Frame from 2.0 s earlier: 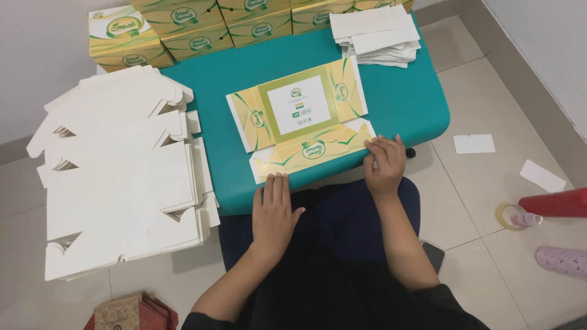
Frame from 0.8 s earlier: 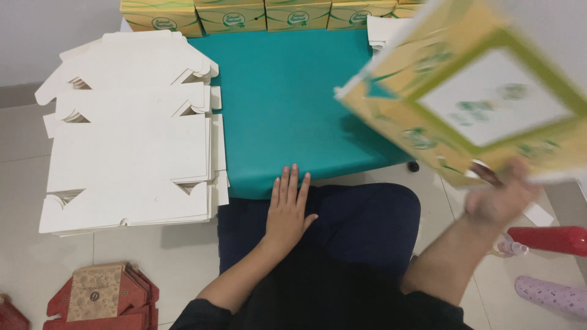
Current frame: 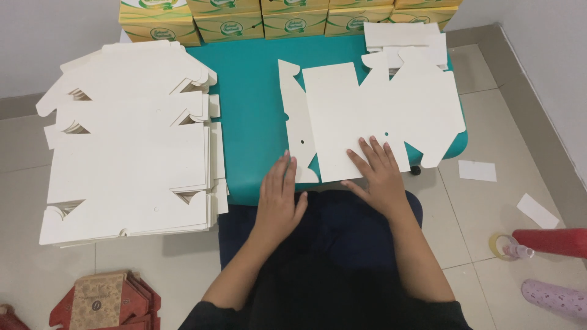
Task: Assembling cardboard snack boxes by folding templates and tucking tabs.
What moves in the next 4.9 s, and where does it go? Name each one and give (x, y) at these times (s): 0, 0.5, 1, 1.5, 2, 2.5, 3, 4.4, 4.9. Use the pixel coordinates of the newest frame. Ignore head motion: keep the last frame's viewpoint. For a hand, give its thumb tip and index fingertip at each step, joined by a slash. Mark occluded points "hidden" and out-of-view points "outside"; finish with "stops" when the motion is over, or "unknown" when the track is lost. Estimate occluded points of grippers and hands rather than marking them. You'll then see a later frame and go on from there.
yellow and white cardboard snack box template: (369, 117) (362, 114) (356, 116) (355, 117) (355, 113) (354, 110) (354, 113) (335, 116) (334, 116)
left hand: (305, 193)/(298, 160) (288, 152)/(281, 134) (306, 192)/(292, 164) (314, 192)/(299, 162) (322, 196)/(306, 155) (321, 190)/(304, 157) (315, 189)/(304, 158) (359, 194)/(349, 153) (356, 189)/(348, 153)
right hand: (344, 181)/(346, 151) (304, 186)/(306, 152) (302, 194)/(297, 155) (317, 192)/(304, 160) (332, 144)/(346, 127) (355, 151)/(354, 146) (317, 160)/(315, 151) (359, 150)/(362, 140) (354, 155)/(354, 141)

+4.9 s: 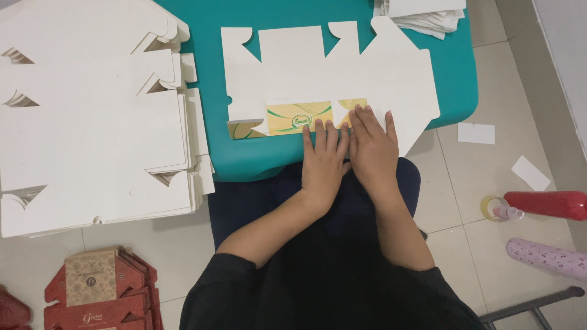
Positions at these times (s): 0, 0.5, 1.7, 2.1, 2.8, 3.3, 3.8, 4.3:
yellow and white cardboard snack box template: (328, 82) (329, 82) (327, 80) (320, 81) (321, 81) (324, 83) (322, 80) (318, 94)
left hand: (351, 165)/(344, 125) (352, 164)/(340, 126) (370, 155)/(378, 117) (372, 155)/(378, 118) (362, 147)/(379, 118) (370, 158)/(379, 121) (374, 155)/(378, 120) (372, 211)/(363, 173)
right hand: (351, 129)/(351, 112) (352, 143)/(349, 121) (414, 122)/(408, 114) (414, 114)/(420, 95) (406, 77)/(414, 58) (407, 88)/(417, 76) (412, 128)/(423, 113) (407, 145)/(410, 140)

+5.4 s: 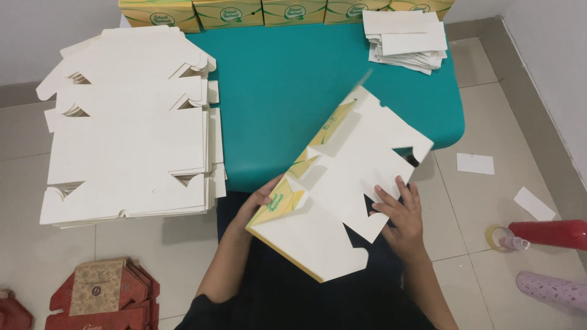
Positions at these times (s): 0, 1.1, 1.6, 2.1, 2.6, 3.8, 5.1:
yellow and white cardboard snack box template: (339, 183) (343, 114) (343, 113) (347, 112) (346, 114) (345, 108) (344, 102)
left hand: (270, 202)/(286, 172) (279, 168)/(282, 151) (283, 151)/(248, 122) (272, 147)/(268, 137) (280, 161)/(282, 139) (329, 166)/(321, 137) (337, 166)/(330, 130)
right hand: (368, 213)/(371, 204) (334, 166)/(329, 158) (303, 162)/(304, 147) (297, 152)/(300, 133) (307, 161)/(296, 144) (329, 147)/(330, 133) (366, 118)/(369, 123)

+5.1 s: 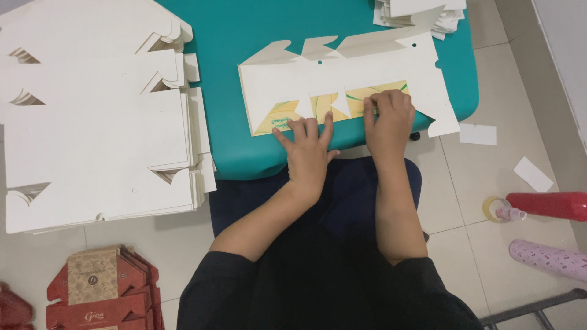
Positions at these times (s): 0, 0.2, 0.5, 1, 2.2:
yellow and white cardboard snack box template: (344, 81) (342, 79) (342, 80) (342, 81) (314, 84)
left hand: (336, 153)/(328, 113) (336, 153)/(329, 113) (335, 156)/(328, 112) (332, 167)/(318, 124) (362, 159)/(381, 120)
right hand: (368, 99)/(372, 104) (397, 103)/(399, 105) (352, 119)/(355, 108) (381, 116)/(385, 106) (403, 113)/(426, 93)

